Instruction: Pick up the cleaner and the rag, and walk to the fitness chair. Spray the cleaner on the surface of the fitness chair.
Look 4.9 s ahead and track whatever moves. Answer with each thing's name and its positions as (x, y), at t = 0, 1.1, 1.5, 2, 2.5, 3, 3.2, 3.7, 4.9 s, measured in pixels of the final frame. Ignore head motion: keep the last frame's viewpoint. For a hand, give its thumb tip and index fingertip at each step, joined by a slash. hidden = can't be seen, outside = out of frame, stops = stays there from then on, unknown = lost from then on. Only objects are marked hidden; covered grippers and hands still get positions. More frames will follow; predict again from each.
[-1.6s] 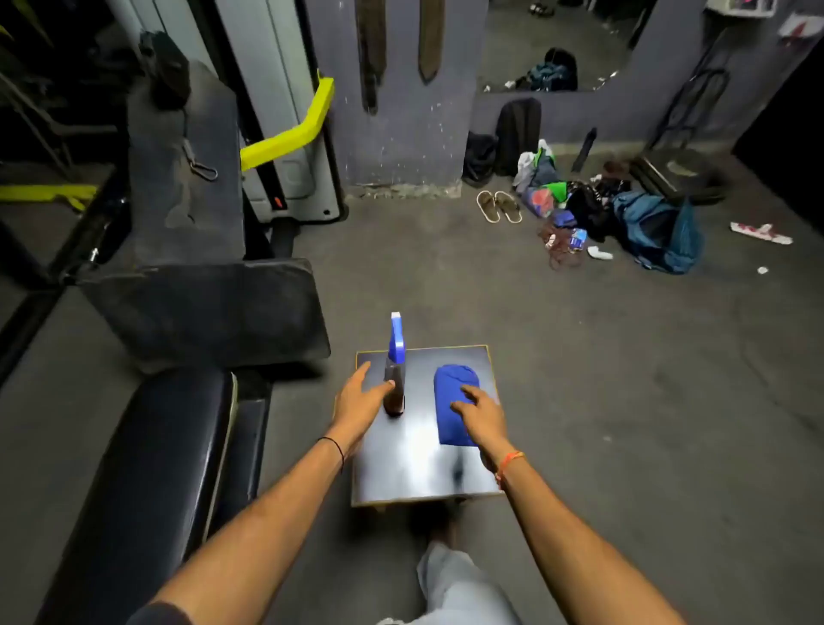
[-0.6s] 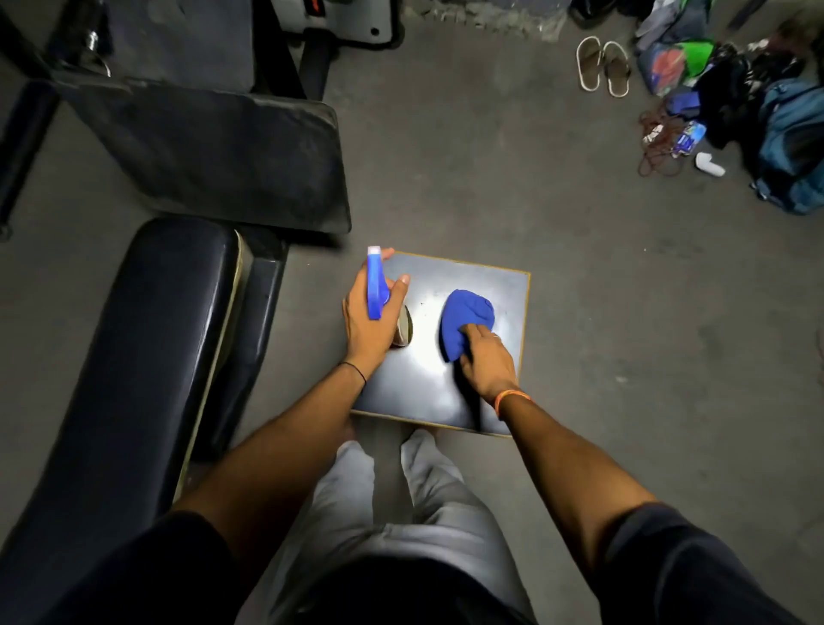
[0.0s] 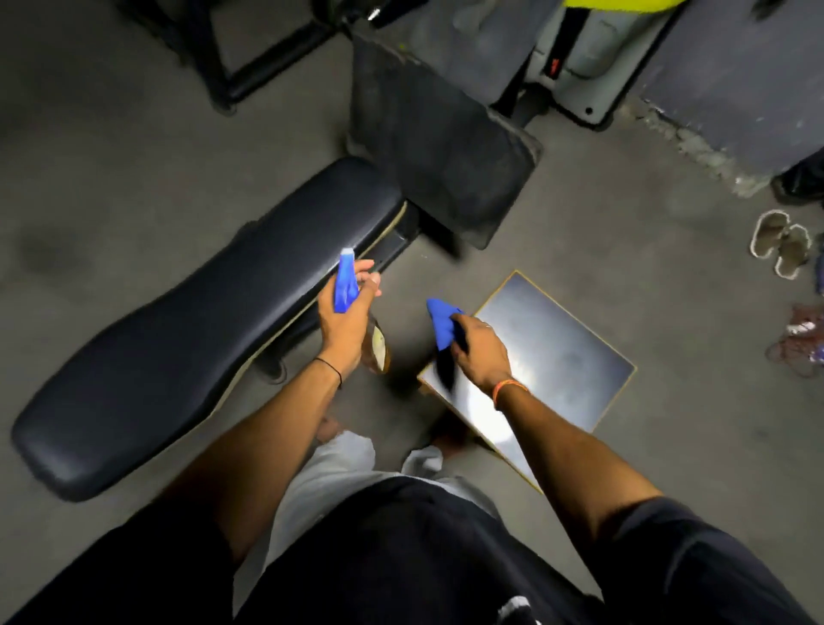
spray bottle with blue trigger head: (358, 309) (160, 315) (128, 335) (85, 412) (87, 410) (109, 344) (137, 338) (190, 330) (220, 290)
folded blue rag: (445, 323) (226, 256) (186, 278) (139, 337) (101, 347) (101, 347) (101, 347) (101, 347) (156, 339)
left hand: (375, 280)/(373, 270) (167, 285)/(166, 293) (121, 305)/(128, 314) (75, 380)/(81, 388) (84, 382)/(82, 385) (111, 324)/(75, 320) (145, 320)/(122, 306) (161, 332)/(122, 300) (180, 354)/(162, 341)
right hand: (457, 348)/(457, 321) (265, 265)/(251, 254) (228, 284)/(213, 277) (201, 366)/(175, 356) (200, 350)/(186, 346) (171, 381)/(155, 340) (183, 380)/(170, 336) (208, 368)/(206, 341) (193, 300)/(200, 287)

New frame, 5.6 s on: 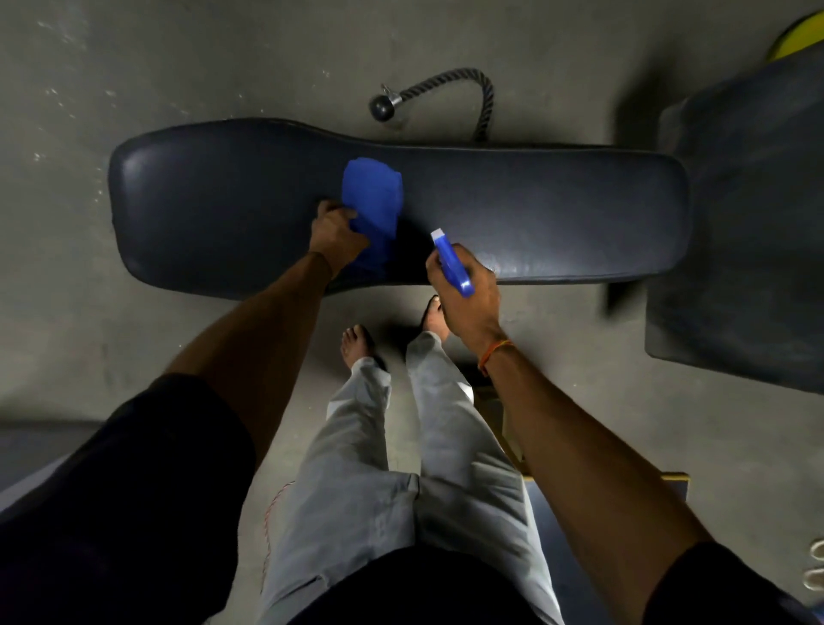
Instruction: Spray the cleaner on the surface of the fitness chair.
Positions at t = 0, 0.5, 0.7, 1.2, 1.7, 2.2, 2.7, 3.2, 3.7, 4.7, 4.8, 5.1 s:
spray bottle with blue trigger head: (461, 283) (483, 282) (472, 283) (419, 282) (414, 311) (394, 327) (379, 312) (392, 310) (335, 314) (357, 287) (360, 295) (341, 306)
folded blue rag: (372, 210) (451, 199) stops
left hand: (364, 241)/(351, 218) (426, 251)/(430, 213) (366, 278)/(368, 222) (289, 281)/(254, 213) (289, 279)/(254, 210) (290, 277)/(254, 210) (240, 289)/(189, 229) (240, 289)/(178, 229) (206, 285)/(163, 233) (226, 266)/(163, 214) stops
right hand: (429, 261)/(434, 265) (448, 274)/(455, 261) (435, 264)/(444, 270) (378, 266)/(390, 272) (373, 287)/(383, 295) (346, 311)/(359, 313) (334, 293)/(353, 301) (346, 287)/(363, 292) (281, 306)/(312, 318) (313, 267)/(323, 278) (310, 275)/(328, 283) (287, 289)/(310, 296)

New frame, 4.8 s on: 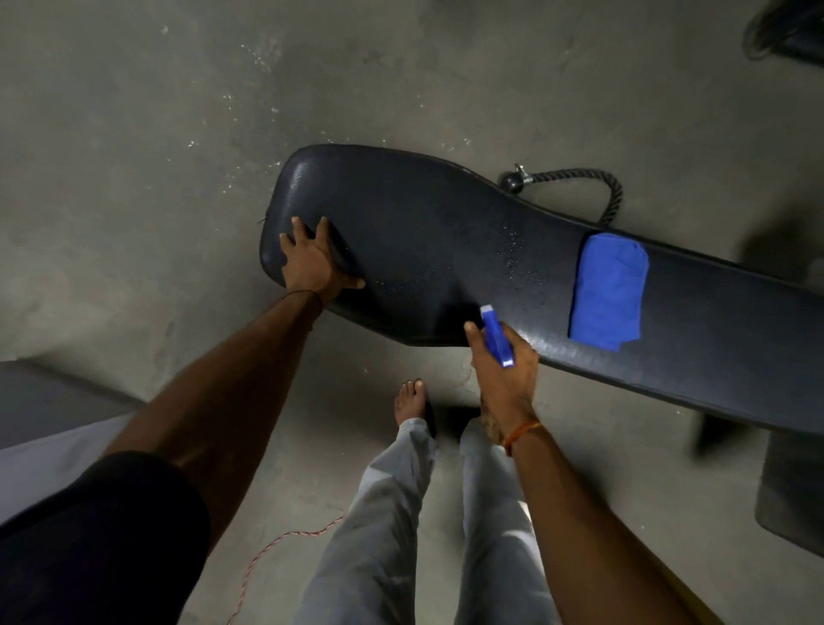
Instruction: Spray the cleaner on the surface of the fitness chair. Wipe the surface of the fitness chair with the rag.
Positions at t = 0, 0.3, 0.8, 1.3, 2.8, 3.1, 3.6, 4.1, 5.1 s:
spray bottle with blue trigger head: (500, 358) (481, 363) (528, 387) (644, 395) (755, 337) (771, 355) stops
folded blue rag: (609, 290) (609, 290) (609, 290) (609, 290) (609, 290) (609, 290) (598, 285) (555, 249) (571, 246)
left hand: (363, 284)/(323, 217) (362, 283)/(323, 218) (388, 283)/(362, 242) (548, 328)/(547, 266) (556, 330)/(550, 267) (532, 313)/(528, 266) (484, 263)/(481, 219) (479, 260)/(477, 216) (473, 256)/(467, 211)
right hand: (466, 321)/(473, 335) (443, 329)/(453, 343) (503, 361)/(511, 371) (685, 360)/(689, 379) (725, 366)/(781, 356) (652, 393)/(674, 371) (587, 273)/(615, 244) (547, 234)/(575, 207) (558, 234)/(587, 211)

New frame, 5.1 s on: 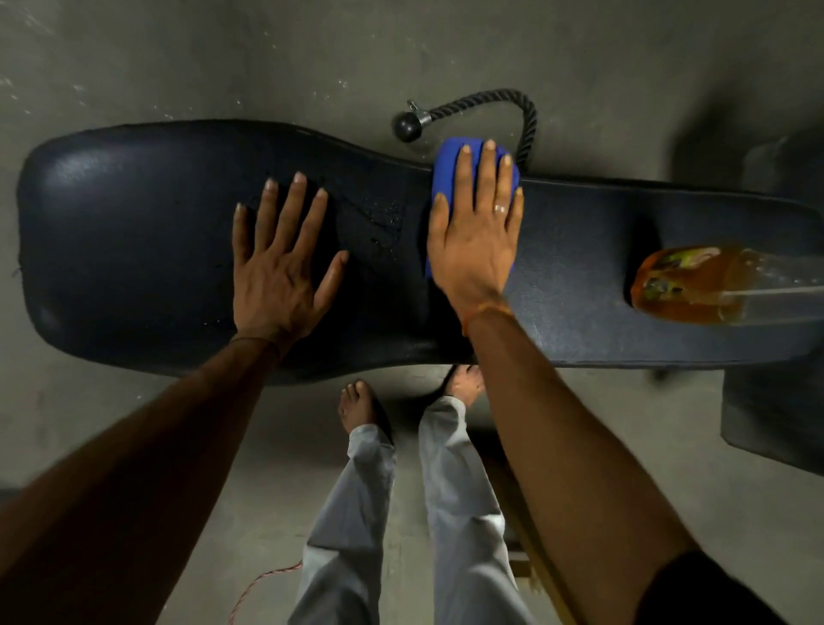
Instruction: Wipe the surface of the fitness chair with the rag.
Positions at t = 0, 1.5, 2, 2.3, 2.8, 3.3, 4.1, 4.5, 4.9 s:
folded blue rag: (471, 206) (364, 249) (331, 282) (301, 181) (277, 164) (283, 227) (223, 184) (225, 199) (237, 308)
left hand: (339, 255)/(314, 192) (275, 247)/(255, 185) (201, 232)/(154, 169) (199, 230)/(152, 170) (197, 230)/(151, 171) (159, 250)/(121, 185) (142, 239)/(92, 179) stops
right hand: (447, 198)/(478, 156) (337, 252)/(342, 197) (300, 290)/(306, 234) (277, 185)/(296, 130) (250, 163)/(268, 108) (252, 234)/(252, 176) (195, 192)/(208, 135) (196, 208)/(194, 149) (212, 332)/(203, 275)

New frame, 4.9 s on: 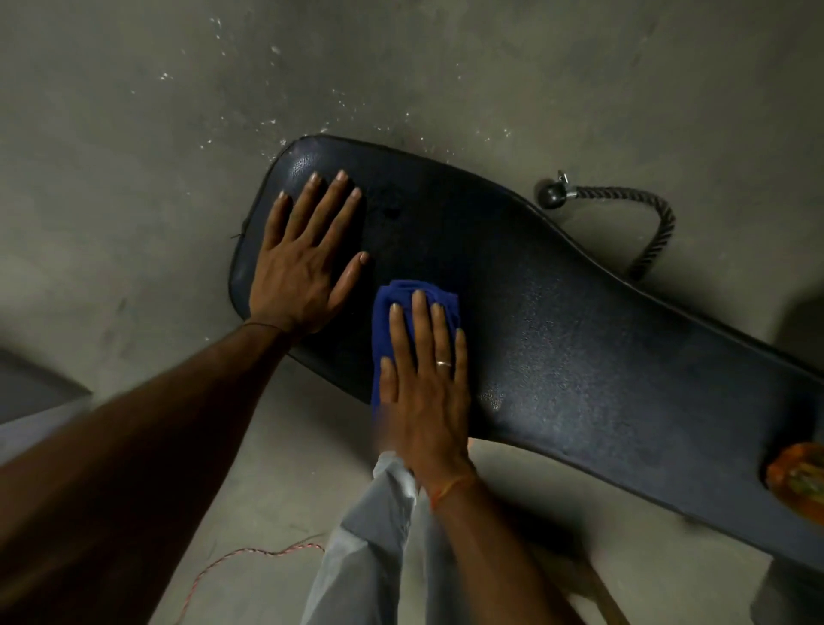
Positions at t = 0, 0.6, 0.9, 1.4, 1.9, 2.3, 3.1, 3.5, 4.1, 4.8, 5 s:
folded blue rag: (415, 345) (410, 324) (416, 207) (377, 185) (362, 217) (333, 289) (336, 268) (333, 216) (277, 267) (263, 260) (301, 167)
left hand: (360, 252)/(348, 190) (359, 253)/(348, 192) (348, 248)/(346, 192) (299, 243)/(299, 190) (295, 242)/(295, 190) (295, 243)/(298, 191) (368, 276)/(355, 219) (382, 234)/(346, 167) (309, 268)/(257, 219) (281, 250)/(229, 218) (326, 155)/(284, 113)
right hand: (388, 361)/(404, 308) (383, 327)/(401, 274) (396, 208)/(425, 160) (357, 181)/(383, 133) (338, 216)/(360, 165) (345, 281)/(345, 243) (439, 250)/(465, 203) stops

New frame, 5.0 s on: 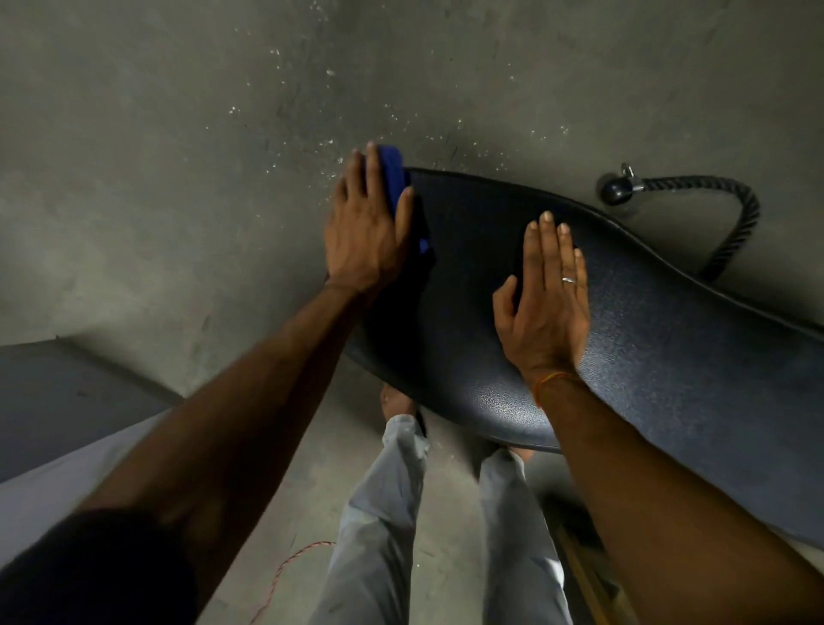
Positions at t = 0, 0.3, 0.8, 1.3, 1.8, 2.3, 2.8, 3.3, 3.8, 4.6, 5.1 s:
folded blue rag: (386, 202) (379, 277) (397, 257) (416, 202) (370, 275) (403, 269) (438, 292) (455, 330) (525, 281) (601, 352) (643, 384)
left hand: (409, 189)/(366, 151) (411, 286)/(379, 236) (428, 272)/(408, 219) (448, 203)/(424, 151) (393, 271)/(352, 233) (433, 285)/(413, 231) (465, 315)/(458, 257) (482, 354)/(476, 296) (553, 300)/(542, 240) (619, 384)/(622, 323) (655, 414)/(664, 356)
right hand: (518, 277)/(545, 223) (519, 276)/(546, 222) (523, 276)/(545, 225) (527, 276)/(545, 224) (528, 276)/(547, 224) (525, 276)/(545, 224) (531, 276)/(543, 226) (567, 290)/(574, 244) (649, 335)/(693, 303) (720, 362)/(739, 324) (744, 383)/(755, 331)

